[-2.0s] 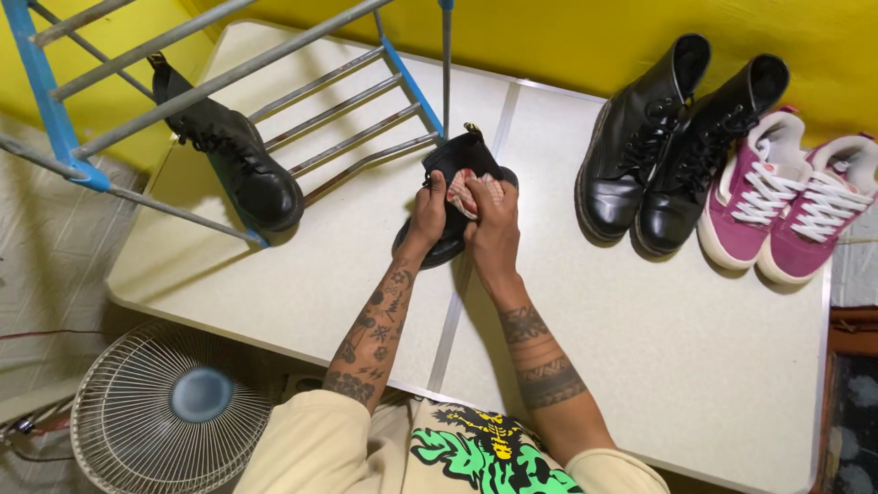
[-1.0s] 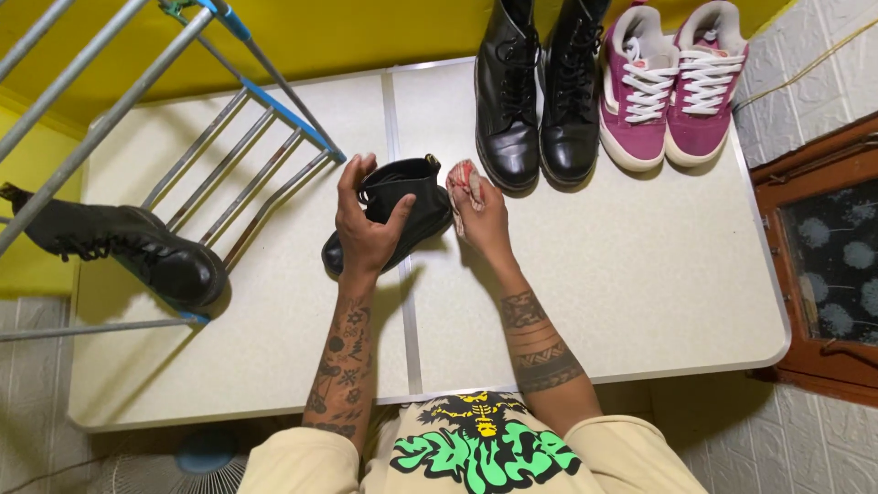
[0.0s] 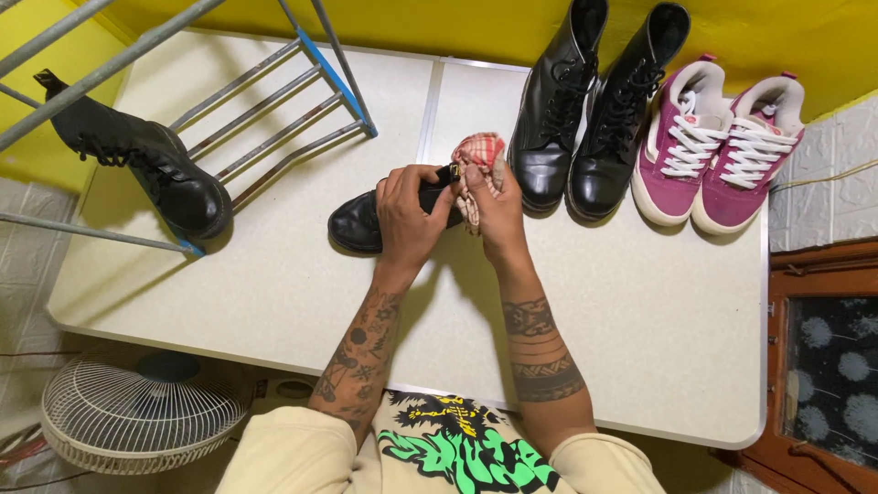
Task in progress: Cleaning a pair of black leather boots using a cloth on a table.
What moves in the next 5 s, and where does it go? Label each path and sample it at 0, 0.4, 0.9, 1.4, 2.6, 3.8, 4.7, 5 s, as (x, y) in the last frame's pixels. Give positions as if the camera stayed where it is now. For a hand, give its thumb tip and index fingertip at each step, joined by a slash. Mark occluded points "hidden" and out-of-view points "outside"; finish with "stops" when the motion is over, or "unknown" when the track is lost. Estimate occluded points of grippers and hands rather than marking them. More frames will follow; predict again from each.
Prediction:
black leather boot: (398, 217) (378, 218) (366, 209) (363, 199) (379, 193) stops
red and white checked cloth: (477, 162) (460, 187) (447, 157) (437, 174) (410, 188) (390, 143) (408, 152) (399, 180)
left hand: (455, 187)/(438, 177) (434, 191)/(435, 180) (400, 209)/(374, 163) (375, 205)/(349, 178) (348, 127)/(375, 140) (353, 127)/(377, 136) stops
right hand: (473, 166)/(466, 156) (448, 192)/(454, 178) (439, 166)/(439, 150) (425, 179)/(423, 162) (396, 198)/(405, 190) (390, 163)/(392, 134) (406, 169)/(410, 151) (407, 202)/(405, 179)

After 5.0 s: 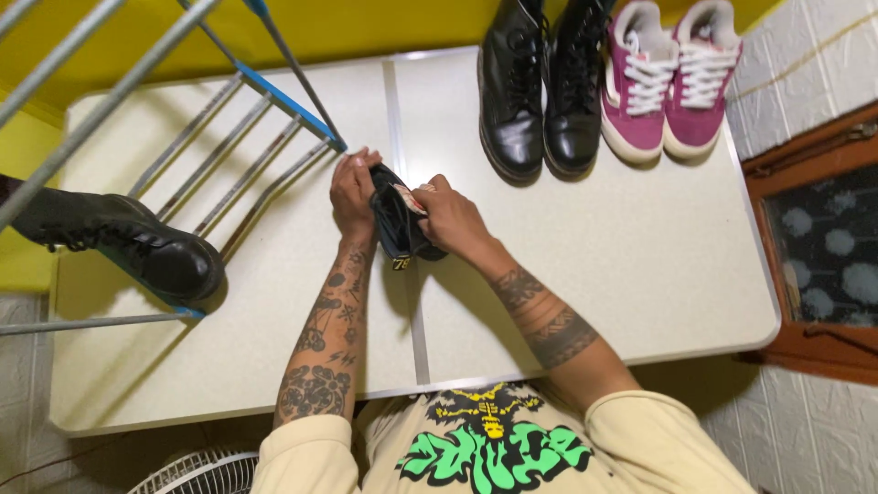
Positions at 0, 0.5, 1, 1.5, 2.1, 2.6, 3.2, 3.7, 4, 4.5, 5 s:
red and white checked cloth: (410, 200) (404, 174) (418, 215) (388, 181) (411, 189) (409, 210) (403, 202) (387, 186) (409, 206) (387, 193) (402, 165)
right hand: (424, 220)/(415, 197) (411, 193)/(408, 168) (435, 230)/(424, 215) (392, 191)/(391, 176) (422, 207)/(417, 186) (427, 221)/(417, 213) (420, 220)/(411, 204) (398, 203)/(390, 181) (422, 225)/(413, 206) (403, 213)/(391, 183) (406, 185)/(404, 161)

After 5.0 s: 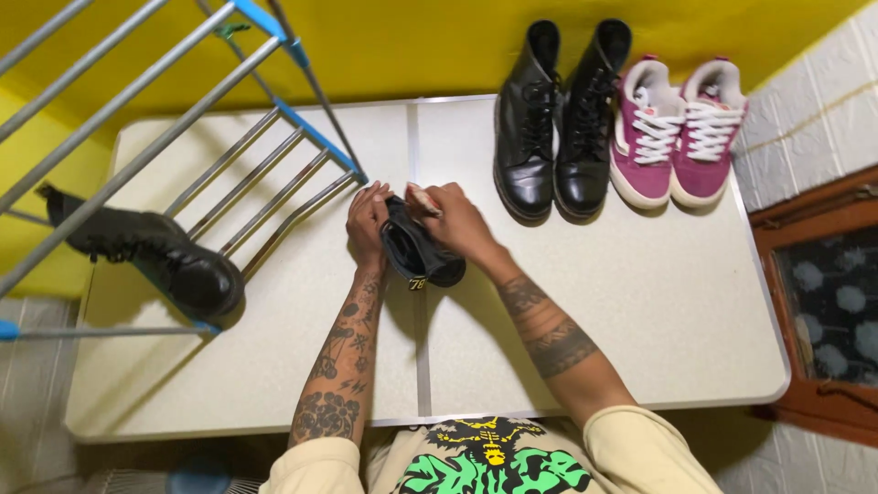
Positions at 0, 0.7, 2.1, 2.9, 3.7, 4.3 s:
red and white checked cloth: (423, 200) (423, 206) (477, 218) (450, 180) (439, 205) (451, 187)
left hand: (376, 195)/(392, 195) (375, 196)/(392, 197) (396, 254)/(414, 258) (421, 264)/(418, 249) (409, 252)/(407, 244) (411, 252)/(411, 249)
right hand: (425, 219)/(424, 196) (431, 225)/(427, 201) (465, 228)/(463, 224) (452, 193)/(452, 175) (453, 217)/(444, 200) (459, 200)/(457, 185)

